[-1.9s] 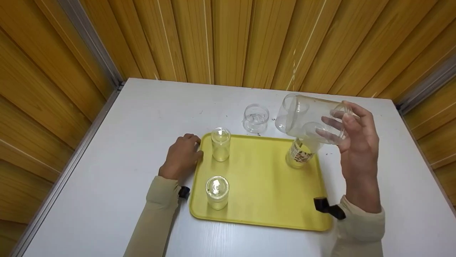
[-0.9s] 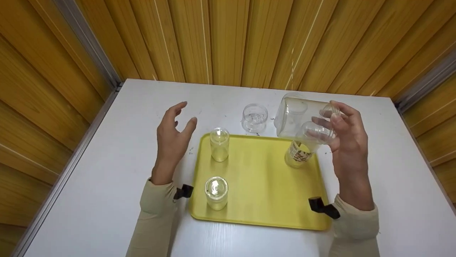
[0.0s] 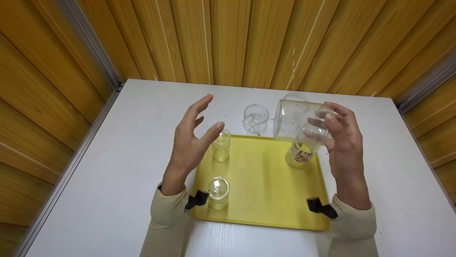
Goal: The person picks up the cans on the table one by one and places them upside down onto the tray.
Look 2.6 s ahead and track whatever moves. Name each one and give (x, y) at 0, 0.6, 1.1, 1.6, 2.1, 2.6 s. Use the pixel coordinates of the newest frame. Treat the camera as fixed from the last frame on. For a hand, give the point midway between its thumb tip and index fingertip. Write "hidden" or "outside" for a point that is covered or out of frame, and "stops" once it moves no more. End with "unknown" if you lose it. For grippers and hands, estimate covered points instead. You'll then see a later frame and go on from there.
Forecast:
large clear plastic jar: (304, 121) (298, 123) (292, 126) (290, 127) (287, 129) (286, 130)
left hand: (220, 111) (253, 119) (268, 121) stops
right hand: (331, 113) (324, 114) (318, 116) (316, 117) (312, 118) (310, 119)

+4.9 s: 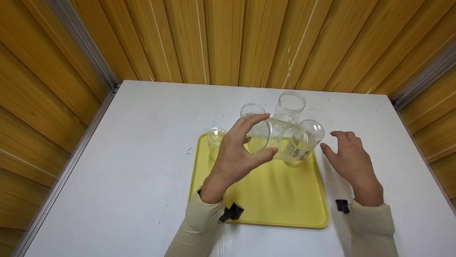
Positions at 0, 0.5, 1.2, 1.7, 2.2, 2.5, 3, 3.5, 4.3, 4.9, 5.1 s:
large clear plastic jar: (279, 139) (281, 144) (294, 165) (294, 171) (295, 177) (298, 180) (300, 185) (301, 189) stops
left hand: (276, 135) (283, 142) (302, 163) (306, 172) (309, 180) (314, 186) (317, 194) (318, 196) (319, 196) stops
right hand: (331, 142) (325, 149) (319, 153) stops

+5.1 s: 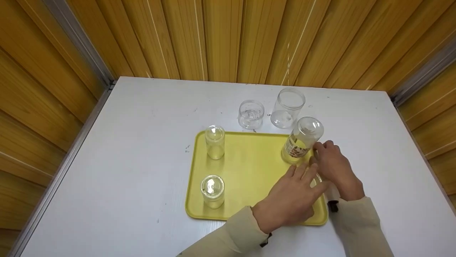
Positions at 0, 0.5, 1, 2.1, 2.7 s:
left hand: (322, 195) (325, 196) (321, 191) (289, 161) (265, 120)

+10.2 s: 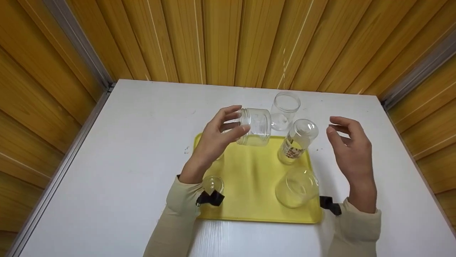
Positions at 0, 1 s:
right hand: (334, 126) (316, 127)

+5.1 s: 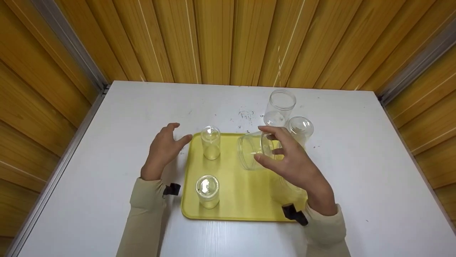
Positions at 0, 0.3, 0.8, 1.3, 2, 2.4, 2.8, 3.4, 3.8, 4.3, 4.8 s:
short clear plastic jar: (256, 151) (255, 154) (253, 158) (252, 160) (250, 164) (248, 170) (245, 176) (244, 184) stops
left hand: (187, 132) (189, 140) (191, 147) stops
right hand: (261, 145) (258, 150) (256, 153) (253, 155) (249, 160) (242, 165) (237, 172) (236, 181) (235, 185) stops

